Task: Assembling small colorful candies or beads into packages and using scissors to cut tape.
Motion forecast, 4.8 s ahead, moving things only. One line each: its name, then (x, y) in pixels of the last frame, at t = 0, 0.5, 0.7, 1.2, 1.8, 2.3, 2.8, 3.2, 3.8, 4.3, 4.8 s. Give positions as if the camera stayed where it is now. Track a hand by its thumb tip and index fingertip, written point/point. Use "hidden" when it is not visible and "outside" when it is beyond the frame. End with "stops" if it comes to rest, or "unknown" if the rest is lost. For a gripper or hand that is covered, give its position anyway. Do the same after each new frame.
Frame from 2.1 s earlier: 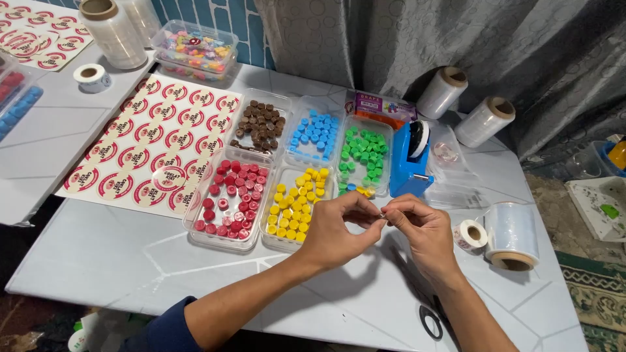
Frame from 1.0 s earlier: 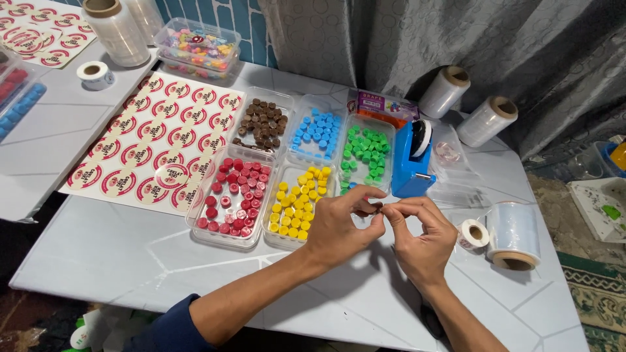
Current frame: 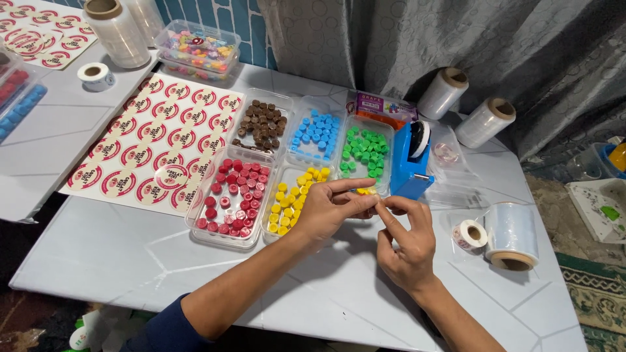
small plastic-wrapped candy pack: (372, 207) (372, 207) (371, 209) (374, 212) (372, 210) (378, 213) (381, 213) (385, 214) (383, 216) (377, 211) (375, 206)
left hand: (377, 200)/(375, 183) (380, 213)/(378, 185) (380, 223)/(383, 189) (379, 226)/(383, 193) (379, 216)/(381, 191) (381, 209)/(381, 195) (381, 211)/(380, 201) (381, 213)/(381, 205) (383, 218)/(384, 208) (381, 224)/(381, 196) (378, 215)/(375, 200)
right hand: (395, 224)/(375, 201) (392, 229)/(377, 196) (391, 234)/(375, 210) (384, 237)/(372, 217) (384, 239)/(373, 209) (364, 223)/(379, 194) (372, 221)/(383, 200) (378, 220)/(384, 204) (387, 218)/(387, 209) (387, 209)/(383, 211) (387, 201)/(383, 205)

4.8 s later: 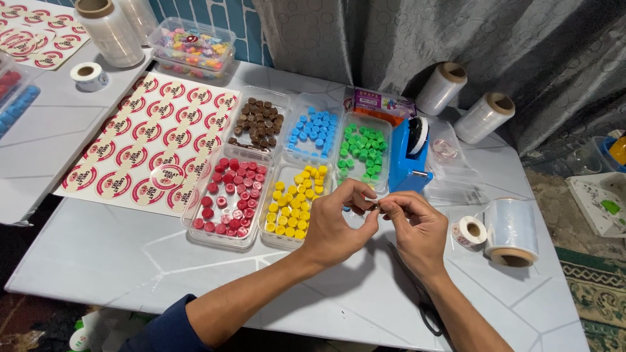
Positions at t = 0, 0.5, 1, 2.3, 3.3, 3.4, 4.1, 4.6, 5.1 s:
right hand: (386, 199)/(382, 203) (389, 195)/(384, 202) (380, 201)/(376, 207) (378, 204)/(372, 205) (366, 213)/(378, 195) (370, 210)/(381, 200) (374, 213)/(375, 208) (377, 213)/(374, 206) (372, 217)/(372, 208)

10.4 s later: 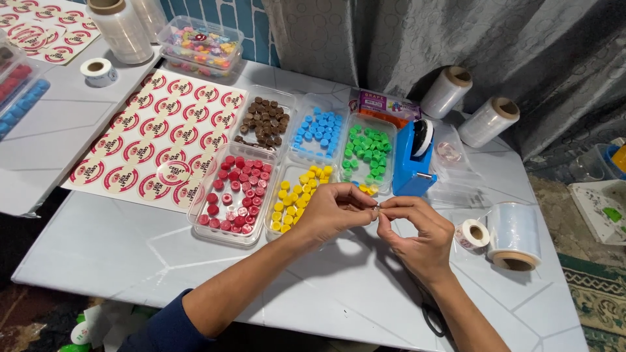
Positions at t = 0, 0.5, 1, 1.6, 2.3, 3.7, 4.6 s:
left hand: (379, 219)/(374, 205) (379, 213)/(372, 201) (376, 215)/(374, 201) (366, 209)/(373, 197) (367, 210)/(373, 199) (370, 204)/(369, 189) (369, 206)/(370, 192)
right hand: (379, 210)/(379, 214) (382, 212)/(381, 204) (378, 210)/(378, 210) (501, 219)/(503, 210) (486, 234)/(487, 220) (422, 168)/(421, 169) (423, 186)/(438, 177)

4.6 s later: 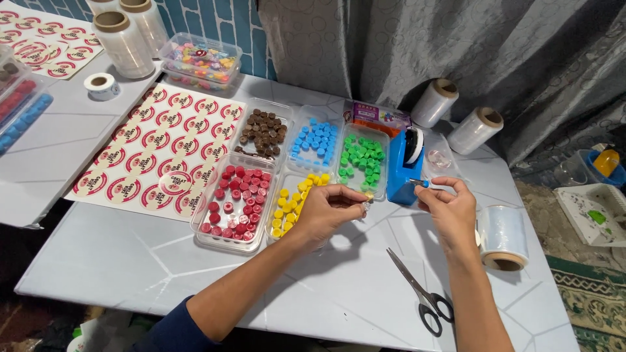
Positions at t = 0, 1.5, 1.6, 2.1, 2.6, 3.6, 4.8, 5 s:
piece of clear tape: (417, 185) (412, 192) (407, 199) (376, 200) (374, 202) (368, 201) stops
right hand: (416, 191)/(430, 182) (411, 194)/(433, 193) (406, 200)/(425, 196) (381, 206)/(383, 192) (382, 200)/(377, 199) (366, 206)/(374, 185) (370, 201)/(367, 198) (376, 198)/(370, 196)

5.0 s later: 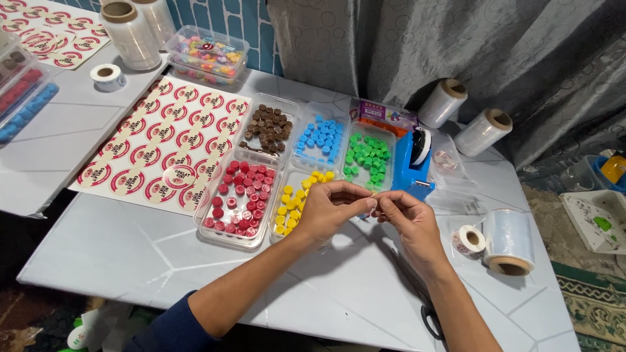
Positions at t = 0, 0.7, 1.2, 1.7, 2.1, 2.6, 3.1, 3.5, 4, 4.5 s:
right hand: (381, 197)/(375, 195) (367, 217)/(372, 201) (370, 213)/(372, 202) (368, 211)/(372, 201) (366, 214)/(376, 203) (375, 215)/(374, 207) (380, 204)/(374, 200) (384, 198)/(373, 201) stops

